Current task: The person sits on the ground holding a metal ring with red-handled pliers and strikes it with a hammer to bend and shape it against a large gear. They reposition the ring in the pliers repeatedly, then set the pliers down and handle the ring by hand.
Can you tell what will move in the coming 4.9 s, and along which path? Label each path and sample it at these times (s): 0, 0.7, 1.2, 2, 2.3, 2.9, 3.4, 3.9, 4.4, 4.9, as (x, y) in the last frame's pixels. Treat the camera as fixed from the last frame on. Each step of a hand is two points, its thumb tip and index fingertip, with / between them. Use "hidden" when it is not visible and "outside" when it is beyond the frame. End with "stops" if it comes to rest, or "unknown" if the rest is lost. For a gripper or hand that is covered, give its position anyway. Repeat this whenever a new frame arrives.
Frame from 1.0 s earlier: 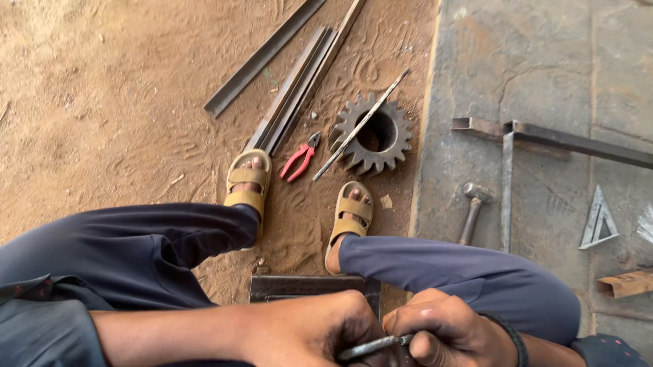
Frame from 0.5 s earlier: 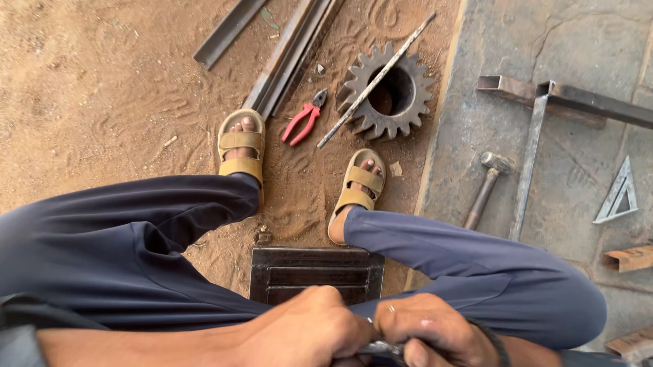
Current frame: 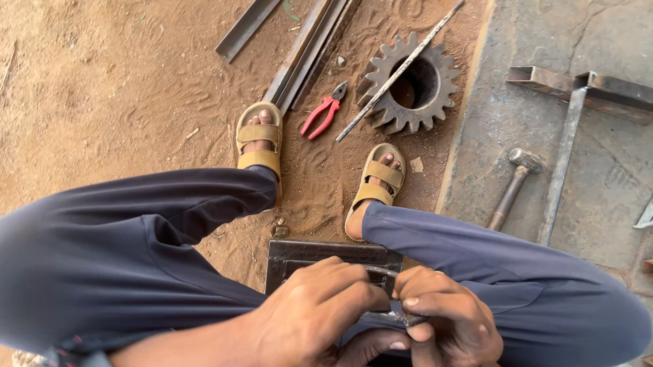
metal ring: (388, 298) (356, 300) (349, 293) (340, 275) (336, 246) (341, 249) (319, 248) (299, 246) (282, 244) (299, 249)
left hand: (392, 346)/(380, 308) (401, 329)/(345, 321) (384, 309)/(329, 315) (374, 292)/(338, 275) (335, 245)/(337, 242) (349, 241)/(335, 265) (332, 182)/(331, 204) (312, 239)/(287, 247) (316, 255)/(293, 254) (335, 284)/(296, 279)
right hand: (416, 323)/(417, 301) (380, 324)/(393, 292) (356, 327)/(377, 280) (368, 276)/(373, 259) (378, 251)/(374, 253) (369, 236)/(363, 241) (336, 180)/(339, 197) (280, 208)/(296, 221) (266, 204)/(276, 208) (288, 203)/(297, 220)

